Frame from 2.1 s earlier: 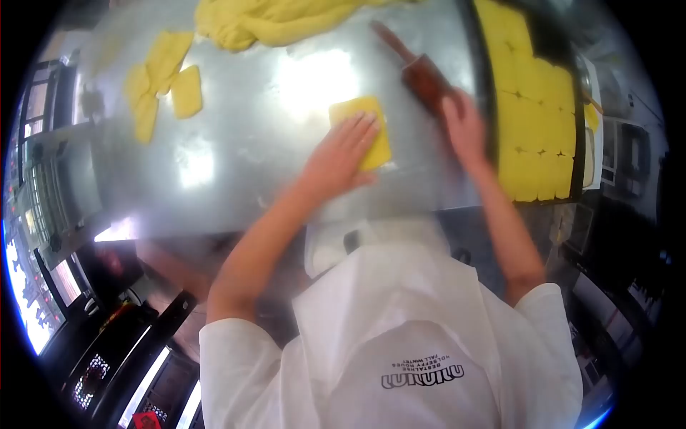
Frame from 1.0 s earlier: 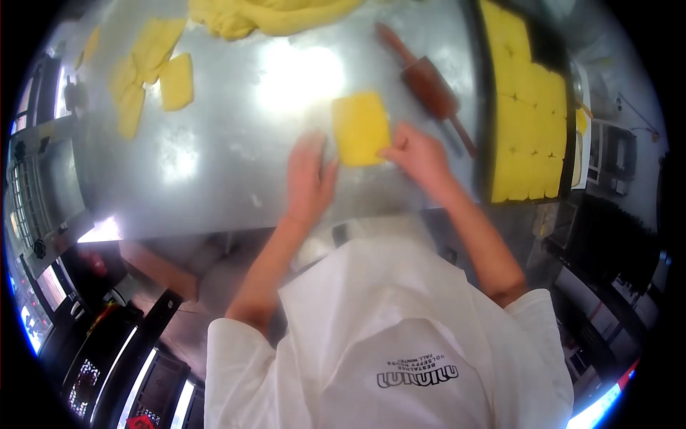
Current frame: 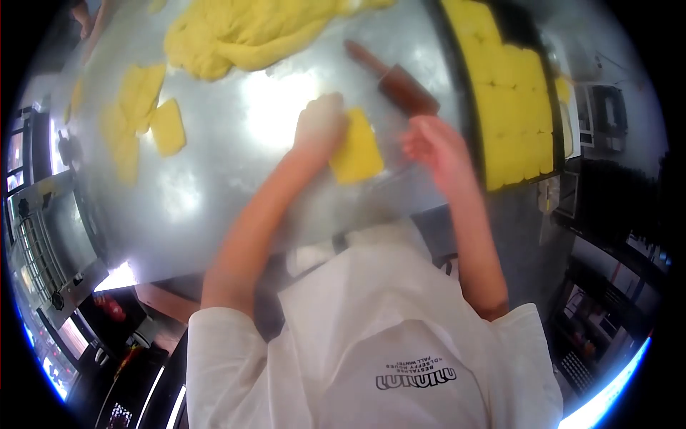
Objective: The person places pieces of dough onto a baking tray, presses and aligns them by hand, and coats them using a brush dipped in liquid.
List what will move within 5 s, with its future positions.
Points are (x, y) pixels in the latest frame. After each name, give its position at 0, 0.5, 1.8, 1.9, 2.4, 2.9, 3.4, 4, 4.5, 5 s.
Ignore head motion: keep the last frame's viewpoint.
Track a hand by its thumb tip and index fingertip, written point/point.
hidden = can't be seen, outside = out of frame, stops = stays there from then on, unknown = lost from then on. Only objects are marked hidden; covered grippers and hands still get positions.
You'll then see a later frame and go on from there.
flat yellow dough rectangle: (354, 146) (363, 158) (504, 29) stops
left hand: (340, 120)/(333, 107) (354, 145)/(350, 138) (509, 17)/(504, 12) (506, 16)/(501, 11) (508, 18)/(501, 14) (511, 16)/(503, 9) (513, 59)/(513, 41) (516, 59)/(510, 36) (517, 61)/(511, 37) (512, 38)/(508, 16)
right hand: (425, 125)/(413, 123) (414, 151)/(410, 141) (519, 37)/(516, 39) (517, 37)/(514, 40) (522, 40)/(523, 44) (520, 44)/(525, 49) (517, 35)/(515, 37) (498, 13)/(499, 10) (498, 8)/(500, 6) (513, 15)/(511, 9)

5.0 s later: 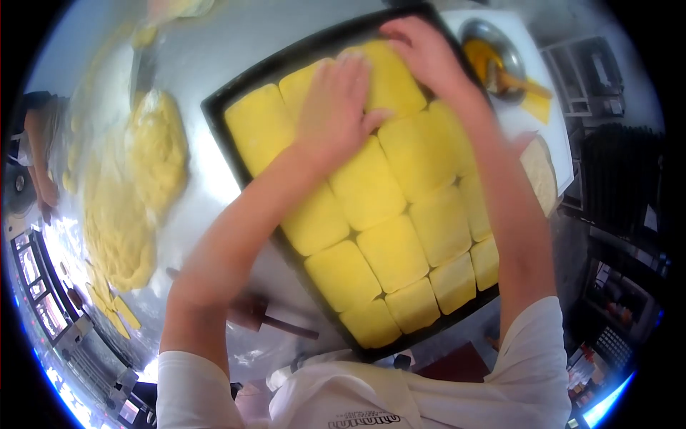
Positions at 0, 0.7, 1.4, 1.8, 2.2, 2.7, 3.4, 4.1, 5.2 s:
flat yellow dough rectangle: (126, 313) (126, 313) (126, 313) (126, 313) (126, 313) (126, 313) (126, 313) (128, 310) (203, 330)
wooden rolling pin: (242, 310) (242, 310) (242, 310) (242, 310) (242, 310) (242, 310) (230, 308) (236, 301) (266, 296)
left hand: (386, 109)/(365, 61) (386, 107)/(367, 60) (383, 127)/(380, 81) (391, 160)/(388, 113) (370, 188)/(380, 149) (333, 328)/(347, 317) (171, 349)/(165, 340) (117, 307)/(115, 302) (143, 318)/(133, 305)
right hand: (390, 39)/(384, 28) (383, 37)/(386, 28) (432, 62)/(427, 49) (431, 83)/(427, 63) (441, 85)/(436, 65) (430, 68)/(418, 60) (241, 325)/(213, 302) (242, 314)/(229, 303) (289, 328)/(293, 313)

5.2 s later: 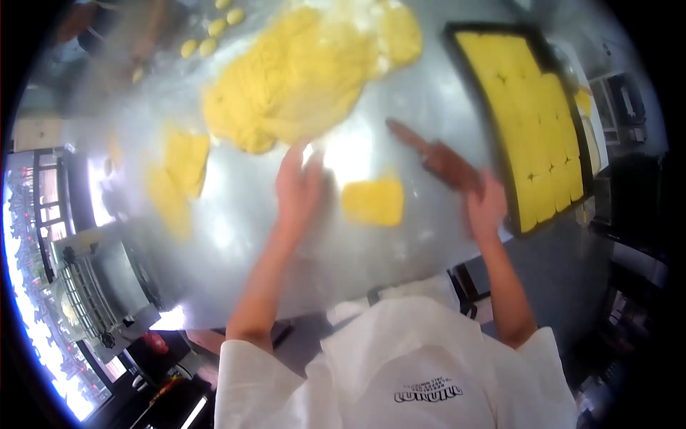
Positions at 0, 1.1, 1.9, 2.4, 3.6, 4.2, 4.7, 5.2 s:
flat yellow dough rectangle: (373, 202) (373, 202) (373, 203) (368, 202) (400, 211) stops
wooden rolling pin: (452, 168) (450, 166) (448, 152) (448, 152) (457, 164) (435, 195) (405, 214) (427, 185)
left hand: (314, 157)/(306, 138) outside (406, 226)/(399, 186) (351, 202)/(336, 193) (432, 199)/(405, 174) (358, 198)/(345, 184) (359, 198)/(347, 212) (361, 187)/(351, 187)
right hand: (474, 195)/(484, 175) (476, 178)/(478, 158) (472, 176)/(478, 162) (475, 176)/(479, 164) (465, 197)/(481, 171) (447, 219)/(455, 183) (418, 223)/(425, 183) (448, 185)/(455, 162)

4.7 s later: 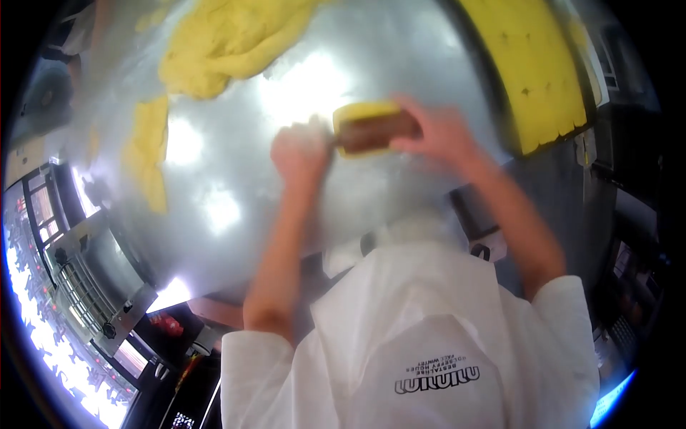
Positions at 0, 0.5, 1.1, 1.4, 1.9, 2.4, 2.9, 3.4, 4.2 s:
flat yellow dough rectangle: (367, 129) (367, 129) (346, 129) (350, 152) (354, 153) (348, 153) (342, 156) (349, 155) (351, 154)
wooden rolling pin: (377, 131) (399, 96) (429, 68) (422, 75) (420, 75) (420, 78) (388, 142) (416, 107) (369, 171)
left hand: (318, 117)/(310, 137) (317, 104)/(309, 107) (331, 140)/(325, 142) (351, 190)/(340, 188) (347, 138)/(336, 122) (381, 146)/(344, 111) (322, 168)/(301, 145) (375, 147)/(336, 117) (304, 169)/(301, 187)
right hand: (394, 139)/(397, 94) (424, 93)/(430, 69) (447, 84)/(457, 70) (443, 90)/(451, 71) (438, 94)/(450, 72) (428, 104)/(441, 79) (389, 171)/(394, 154) (420, 133)/(436, 97) (378, 172)/(375, 125)

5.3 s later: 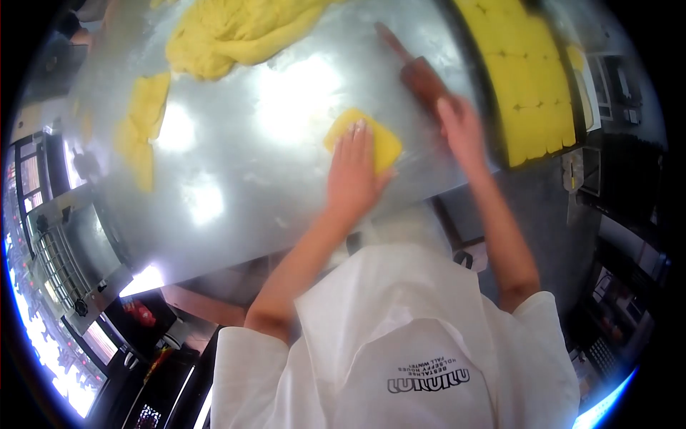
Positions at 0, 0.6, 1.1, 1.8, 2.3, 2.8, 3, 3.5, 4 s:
left hand: (391, 169)/(367, 128) (345, 153)/(325, 132) (329, 138)/(322, 139) (325, 163)/(314, 156) (350, 186)/(341, 171) (380, 198)/(371, 162) (382, 201)/(374, 162) (385, 197)/(375, 157) (376, 192)/(367, 155)
right hand: (438, 104)/(443, 99) (435, 112)/(439, 94) (355, 116)/(347, 122) (370, 148)/(370, 137) (374, 174)/(385, 155) (401, 130)/(400, 123) (398, 128)/(393, 122) (393, 146)/(403, 137) (398, 144)/(408, 138)

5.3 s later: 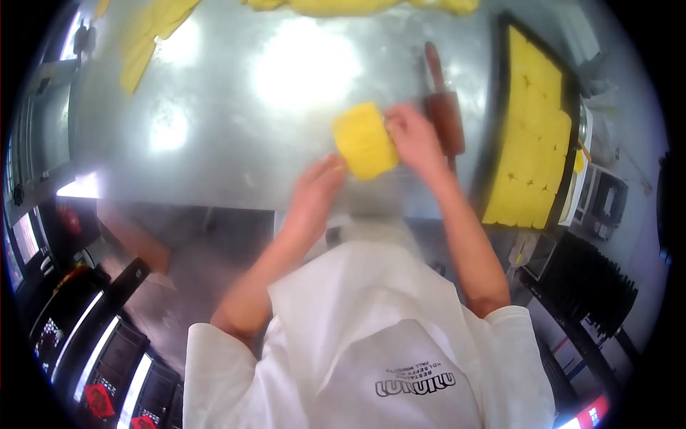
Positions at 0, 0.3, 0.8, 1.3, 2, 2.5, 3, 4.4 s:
flat yellow dough rectangle: (366, 140) (365, 141) (368, 142) (368, 142) (366, 144) (373, 142) (394, 159) (581, 108)
wooden rolling pin: (445, 123) (445, 123) (445, 123) (452, 124) (377, 149) (424, 60) (426, 69) (426, 69)
left hand: (337, 167)/(332, 158) (333, 176)/(331, 165) (374, 174)/(351, 142) (407, 163)/(377, 123) (314, 154)/(311, 160) (350, 120)/(332, 101) (382, 153)/(376, 140) (580, 93)/(577, 86)
right hand: (395, 124)/(391, 114) (391, 119)/(383, 113) (438, 119)/(443, 95) (448, 145)/(471, 123) (390, 155)/(390, 111) (431, 80)/(445, 66) (410, 154)/(414, 117) (576, 116)/(573, 121)

